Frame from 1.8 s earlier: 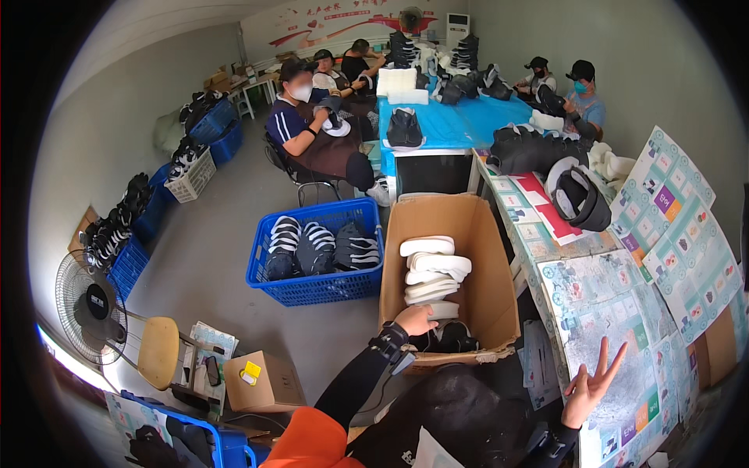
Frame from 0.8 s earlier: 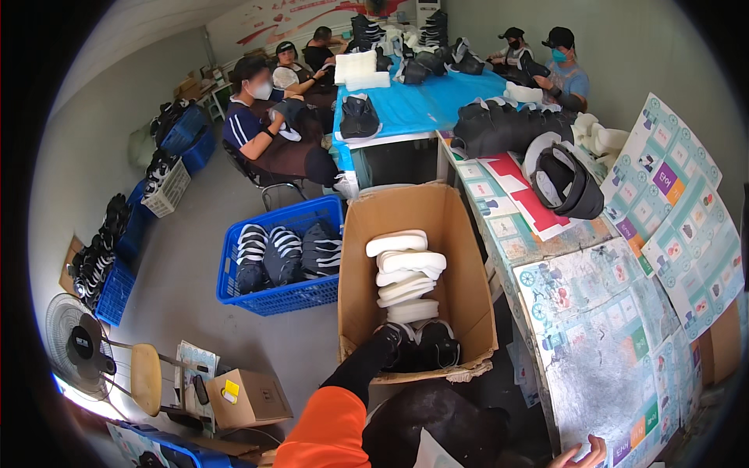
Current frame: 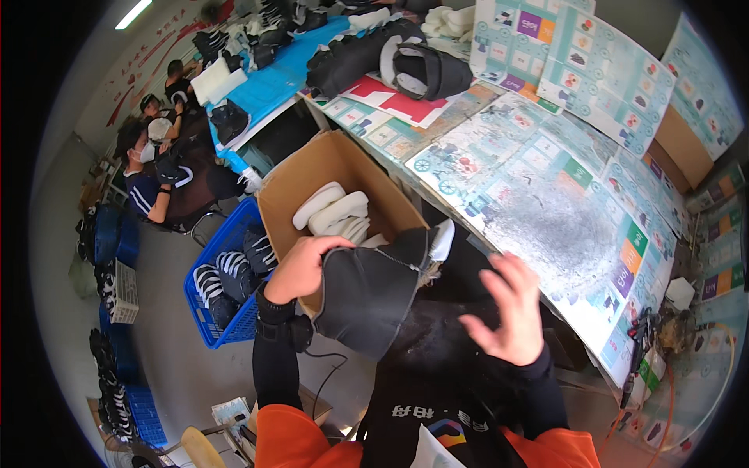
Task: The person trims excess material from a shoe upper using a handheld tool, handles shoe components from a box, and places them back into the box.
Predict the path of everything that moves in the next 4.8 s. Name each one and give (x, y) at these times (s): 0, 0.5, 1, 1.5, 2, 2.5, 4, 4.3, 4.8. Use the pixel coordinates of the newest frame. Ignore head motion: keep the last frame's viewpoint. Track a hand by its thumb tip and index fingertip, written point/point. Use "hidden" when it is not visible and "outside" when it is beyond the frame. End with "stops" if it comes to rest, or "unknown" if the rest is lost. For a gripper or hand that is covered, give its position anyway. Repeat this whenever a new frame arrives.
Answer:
black shoe upper with grey lining: (372, 292) (435, 295) (431, 352) (435, 350) (436, 352) (475, 329) (581, 220) (590, 224) (590, 224)
left hand: (343, 262)/(352, 247) (395, 301)/(391, 266) (413, 343)/(414, 327) (414, 314)/(421, 315) (430, 292)/(435, 296) (475, 260)/(494, 265) (558, 195)/(557, 185) (606, 203)/(600, 169) outside/(367, 448)
right hand: (483, 313)/(487, 279) (466, 288)/(473, 272) (459, 347)/(464, 333) (468, 317)/(469, 322) (463, 341)/(453, 317) (545, 280)/(552, 263) (657, 303)/(671, 294) (694, 344)/(704, 310) (635, 442)/(715, 363)

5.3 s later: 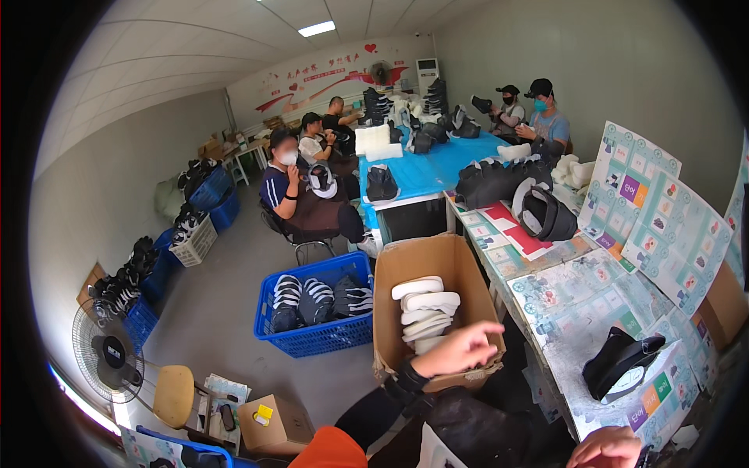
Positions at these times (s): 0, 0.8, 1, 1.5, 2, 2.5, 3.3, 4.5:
left hand: (490, 348)/(499, 329) (347, 433)/(310, 363) (386, 362)/(350, 271) (381, 396)/(402, 339) (355, 199)/(342, 189) (431, 389)/(429, 372) (446, 386)/(454, 376) (361, 246)/(338, 222)
right hand: outside/(605, 449) (416, 432)/(423, 399) (437, 396)/(441, 344) (507, 427)/(517, 399) unknown

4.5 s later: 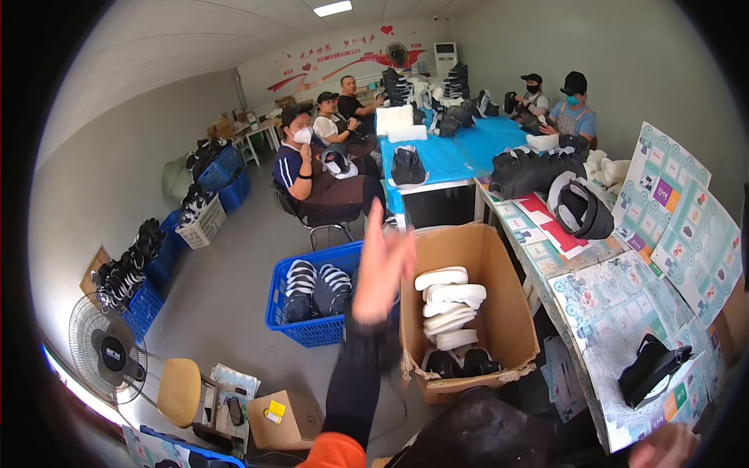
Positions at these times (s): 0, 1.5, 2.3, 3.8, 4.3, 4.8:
left hand: (413, 239)/(380, 205) (413, 340)/(404, 338) (416, 335)/(401, 333) (407, 338)/(399, 334) (411, 338)/(404, 333) (440, 331)/(425, 311)

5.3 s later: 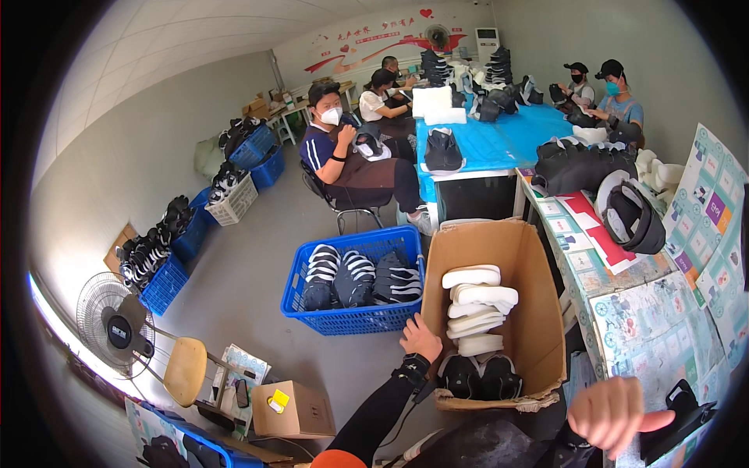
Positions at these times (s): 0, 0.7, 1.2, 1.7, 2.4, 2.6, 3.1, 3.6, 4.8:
left hand: (434, 337)/(415, 314) (455, 330)/(447, 300) (424, 445)/(489, 420) (495, 335)/(490, 322) (426, 334)/(416, 326) stops
right hand: (651, 423)/(618, 439) (538, 379)/(561, 354) (540, 371)/(561, 345) (547, 355)/(565, 341) (552, 353)/(564, 340) stops

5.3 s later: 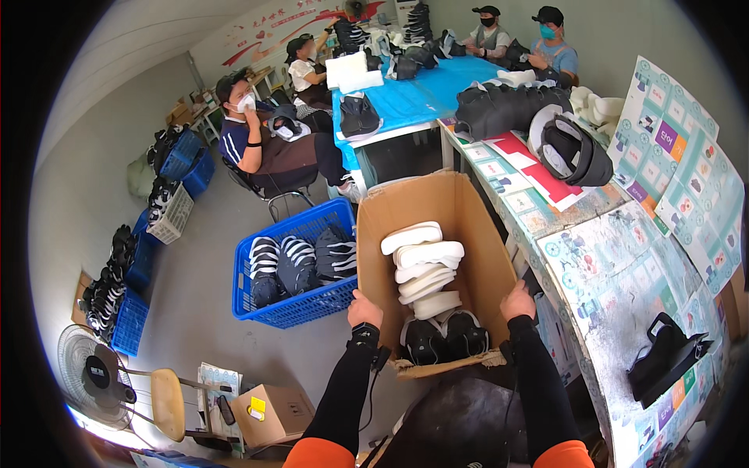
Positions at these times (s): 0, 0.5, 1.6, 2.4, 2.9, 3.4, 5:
right hand: (507, 297)/(520, 286) (511, 318)/(532, 285) (512, 321)/(530, 286) (512, 321)/(530, 286) (511, 320)/(530, 285) (513, 318)/(529, 286) (513, 307)/(526, 278)

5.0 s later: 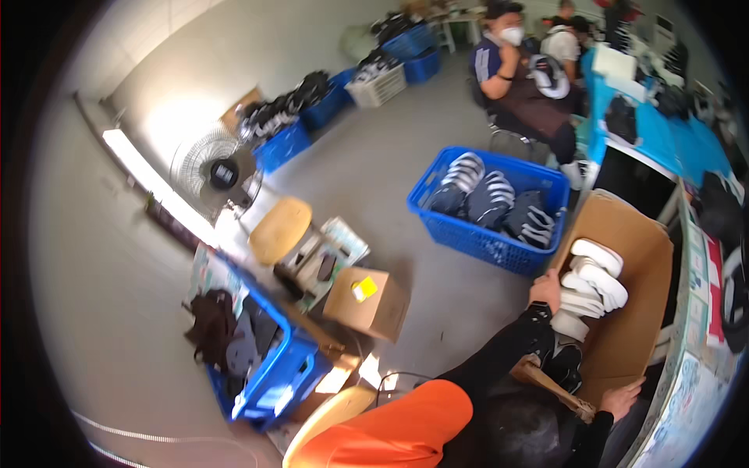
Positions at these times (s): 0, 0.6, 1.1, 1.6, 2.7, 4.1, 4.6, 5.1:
left hand: (551, 284)/(548, 276) (317, 271)/(311, 273) (455, 274)/(449, 273) (543, 308)/(539, 291) stops

